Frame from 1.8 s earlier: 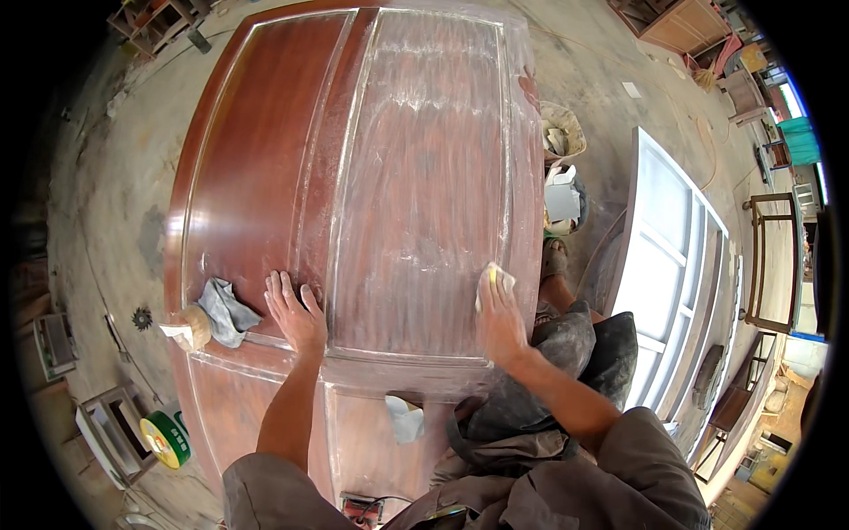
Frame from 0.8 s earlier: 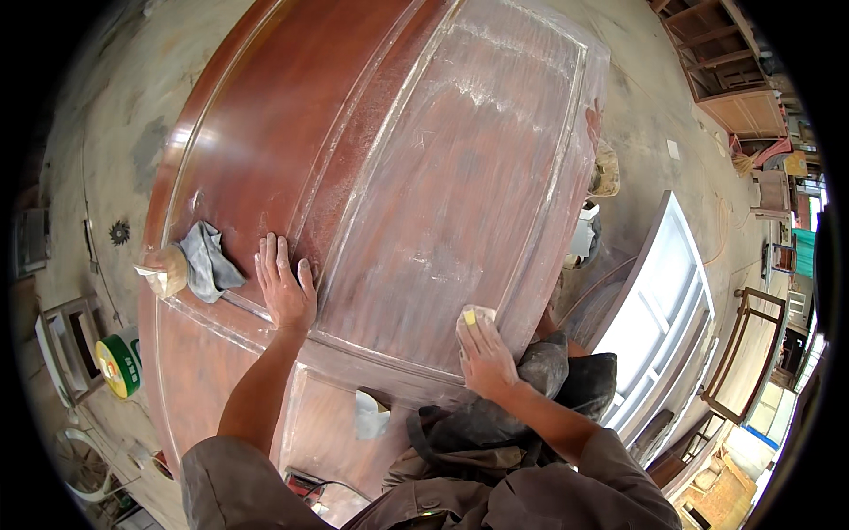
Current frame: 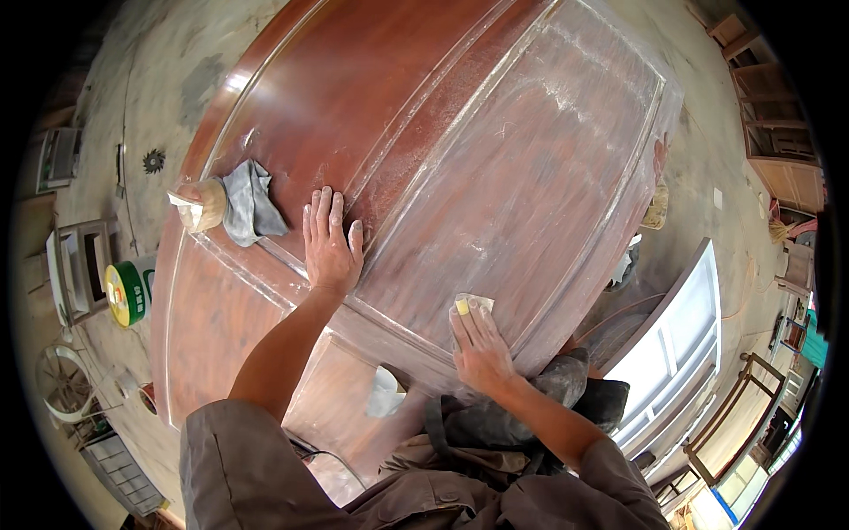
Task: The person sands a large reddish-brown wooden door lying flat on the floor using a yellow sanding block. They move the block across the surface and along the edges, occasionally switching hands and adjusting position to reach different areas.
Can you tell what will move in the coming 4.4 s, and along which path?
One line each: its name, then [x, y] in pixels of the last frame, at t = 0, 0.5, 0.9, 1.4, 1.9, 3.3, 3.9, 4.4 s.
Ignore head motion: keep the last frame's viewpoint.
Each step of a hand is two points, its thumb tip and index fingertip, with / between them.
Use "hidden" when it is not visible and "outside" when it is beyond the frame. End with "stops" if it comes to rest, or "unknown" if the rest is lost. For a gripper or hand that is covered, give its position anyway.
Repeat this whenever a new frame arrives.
folded pale yellowish sanding pad: [471, 307] [495, 219] [470, 217] [477, 156] [417, 230] [487, 225] [450, 342] [513, 294]
right hand: [469, 320]/[474, 278] [477, 272]/[476, 233] [466, 253]/[462, 212] [451, 216]/[444, 176] [403, 294]/[389, 262] [476, 282]/[469, 248] [458, 367]/[447, 340] [512, 338]/[502, 312]

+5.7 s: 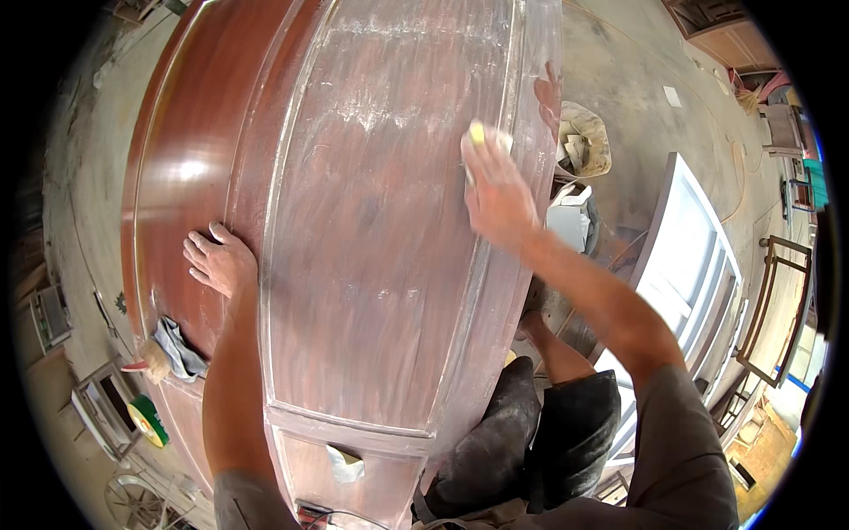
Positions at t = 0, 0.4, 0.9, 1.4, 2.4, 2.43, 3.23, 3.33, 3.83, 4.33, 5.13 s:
folded pale yellowish sanding pad: [486, 143] [494, 81] [445, 148] [401, 262] [369, 113] [378, 74] [339, 104] [358, 26] [363, 15] outside [525, 30]
left hand: [215, 219]/[191, 229] [224, 223]/[197, 232] [225, 232]/[197, 240] [227, 233]/[198, 240] [229, 234]/[198, 241] [229, 232]/[198, 239] [234, 239]/[201, 243] [236, 238]/[203, 241] unknown
right hand: [468, 189]/[469, 150] [469, 158]/[463, 114] [433, 199]/[426, 154] [405, 291]/[385, 252] [368, 220]/[344, 187] [374, 181]/[355, 149] [348, 144]/[331, 116] [349, 72]/[346, 45] [356, 41]/[352, 17] [462, 8]/outside [516, 52]/[521, 35]

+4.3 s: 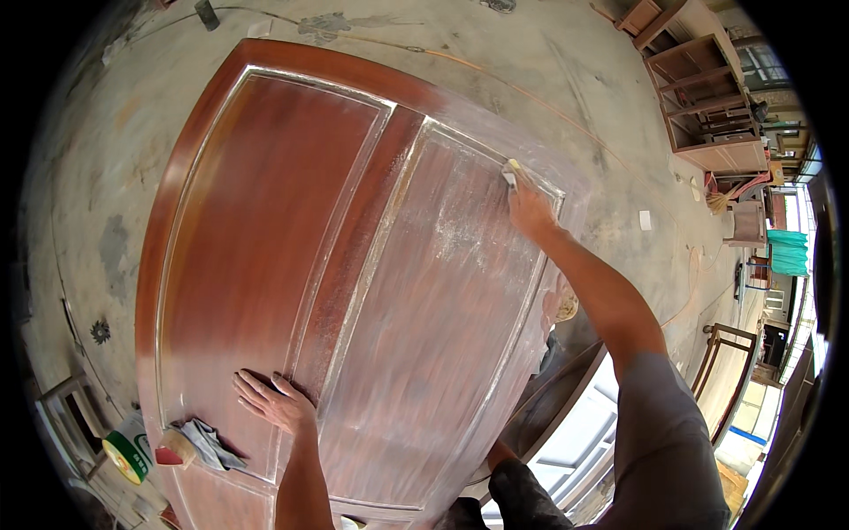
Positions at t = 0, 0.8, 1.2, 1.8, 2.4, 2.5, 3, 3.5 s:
folded pale yellowish sanding pad: [513, 174] [550, 218] [547, 227] [507, 347] [550, 318] [550, 299] [537, 257] [527, 245]
left hand: [275, 374]/[242, 370] [268, 370]/[234, 366] [262, 372]/[228, 367] [264, 368]/[230, 364] [262, 365]/[227, 361] [261, 364]/[227, 360] [262, 366]/[229, 361] [264, 372]/[229, 368]
right hand: [509, 190]/[509, 166] [536, 241]/[545, 220] [527, 243]/[540, 220] [492, 358]/[510, 327] [539, 345]/[551, 316] [530, 340]/[543, 308] [513, 302]/[525, 270] [509, 285]/[517, 252]

